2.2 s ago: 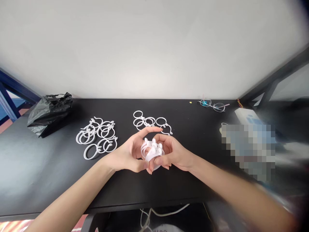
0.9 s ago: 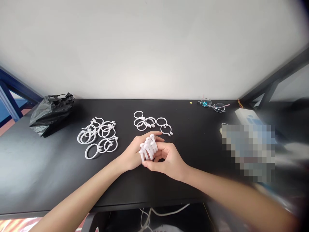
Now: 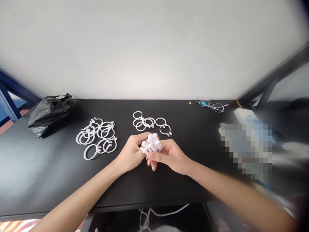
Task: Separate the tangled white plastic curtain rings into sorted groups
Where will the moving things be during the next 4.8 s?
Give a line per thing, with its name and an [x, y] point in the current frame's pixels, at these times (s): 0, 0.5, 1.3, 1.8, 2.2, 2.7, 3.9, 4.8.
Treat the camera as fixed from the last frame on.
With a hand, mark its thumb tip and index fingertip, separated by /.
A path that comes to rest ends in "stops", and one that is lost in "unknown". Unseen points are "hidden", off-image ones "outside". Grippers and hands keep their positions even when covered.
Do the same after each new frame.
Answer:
bunch of white curtain rings: [152, 144] [152, 149] [151, 159] [152, 145] [153, 145] [152, 147] [88, 138] hidden
left hand: [150, 148]/[157, 146] [153, 153]/[157, 152] [158, 158]/[160, 154] [150, 147]/[158, 138] [152, 146]/[159, 140] [155, 144]/[162, 145] [84, 135]/[100, 130] [140, 126]/[143, 118]
right hand: [148, 156]/[149, 162] [145, 161]/[146, 165] [150, 171]/[149, 175] [149, 153]/[150, 162] [151, 152]/[153, 166] [152, 153]/[156, 169] [166, 126]/[164, 129] [167, 130]/[162, 128]

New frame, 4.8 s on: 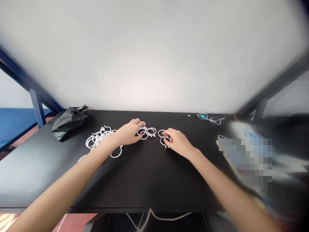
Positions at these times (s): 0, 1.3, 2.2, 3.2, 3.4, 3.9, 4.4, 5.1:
small bunch of white curtain rings: [151, 133] [152, 135] [151, 139] [143, 133] [143, 135] [139, 133] [142, 133] [136, 129]
left hand: [142, 135]/[146, 128] [137, 131]/[138, 126] [158, 143]/[158, 137] [140, 124]/[142, 123] [147, 128]/[149, 129] [144, 128]/[144, 124] [147, 130]/[148, 127] [137, 122]/[132, 116]
right hand: [166, 139]/[162, 137] [171, 150]/[166, 149] [157, 148]/[158, 143] [151, 143]/[151, 143] [149, 140]/[149, 139] [149, 129]/[152, 129] [146, 139]/[150, 136] [146, 134]/[149, 135]

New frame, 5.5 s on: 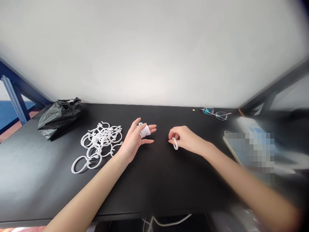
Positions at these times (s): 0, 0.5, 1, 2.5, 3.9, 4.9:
small bunch of white curtain rings: [144, 131] [161, 143] [159, 137] [169, 152] [169, 150] [169, 157]
left hand: [146, 123]/[141, 117] [163, 133]/[165, 129] [167, 143]/[173, 139] [178, 168]/[192, 165] [177, 160]/[183, 148] [179, 171]/[189, 174]
right hand: [170, 142]/[171, 143] [171, 141]/[170, 140] [176, 138]/[175, 137] [168, 142]/[163, 142] [174, 152]/[164, 139] [165, 148]/[156, 149]

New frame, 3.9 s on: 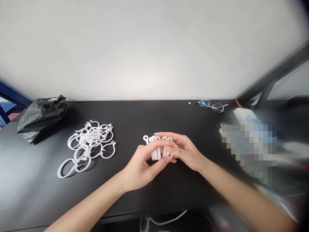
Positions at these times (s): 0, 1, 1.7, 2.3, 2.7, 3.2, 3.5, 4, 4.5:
small bunch of white curtain rings: [159, 148] [161, 155] [158, 147] [162, 149] [161, 148] [161, 147] [160, 149] [157, 151] [158, 148]
left hand: [168, 159]/[175, 145] [171, 169]/[183, 171] [167, 162]/[170, 163] [159, 159]/[156, 144] [159, 153]/[158, 143] [157, 149]/[166, 144] [158, 153]/[165, 153] [159, 152]/[160, 152] [157, 150]/[163, 149]
right hand: [165, 150]/[155, 136] [156, 146]/[147, 147] [164, 155]/[154, 147] [162, 160]/[161, 147] [157, 166]/[163, 145] [157, 168]/[158, 151] [159, 171]/[155, 159] [153, 184]/[153, 159] [152, 165]/[153, 157]

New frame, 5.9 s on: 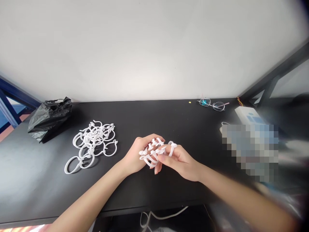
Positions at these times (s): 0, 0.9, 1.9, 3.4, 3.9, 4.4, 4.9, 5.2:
large pile of white curtain rings: [95, 141] [95, 141] [142, 140] [145, 137] [157, 134] stops
small bunch of white curtain rings: [154, 152] [158, 139] [167, 137] [163, 138] [169, 135] hidden hidden hidden
left hand: [160, 153]/[163, 145] [82, 127]/[81, 119] [149, 120]/[147, 116] [149, 161]/[149, 127] [161, 149]/[161, 129] [148, 136]/[149, 122] [135, 134]/[136, 134] [139, 131]/[136, 136]
right hand: [158, 155]/[154, 164] [154, 144]/[162, 150] [166, 138]/[178, 146] [162, 136]/[161, 137] [166, 136]/[164, 125] [173, 127]/[169, 123] [179, 121]/[176, 121] [177, 124]/[174, 125]

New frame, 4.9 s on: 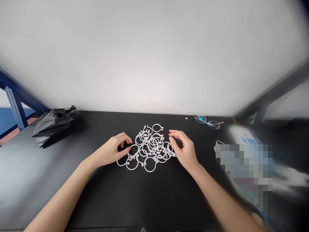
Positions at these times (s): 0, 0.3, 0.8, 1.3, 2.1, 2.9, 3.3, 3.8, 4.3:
white plastic curtain ring: [134, 150] [133, 150] [142, 152] [147, 154] [145, 158] [131, 139] [110, 133] [111, 136] [111, 136]
white plastic curtain ring: [123, 160] [123, 160] [123, 160] [123, 160] [123, 160] [123, 160] [123, 160] [123, 160] [137, 160]
left hand: [130, 147]/[131, 146] [134, 144]/[131, 148] [144, 152]/[146, 150] [146, 156]/[150, 144] [149, 166]/[151, 150] [136, 143]/[134, 134] [115, 134]/[109, 130] [127, 158]/[129, 151] [141, 156]/[138, 158]
right hand: [172, 138]/[169, 137] [170, 140]/[167, 141] [155, 164]/[151, 159] [158, 158]/[155, 157] [155, 160]/[155, 160] [156, 161]/[155, 152] [162, 156]/[158, 152] [163, 155]/[158, 153] [154, 167]/[152, 156]

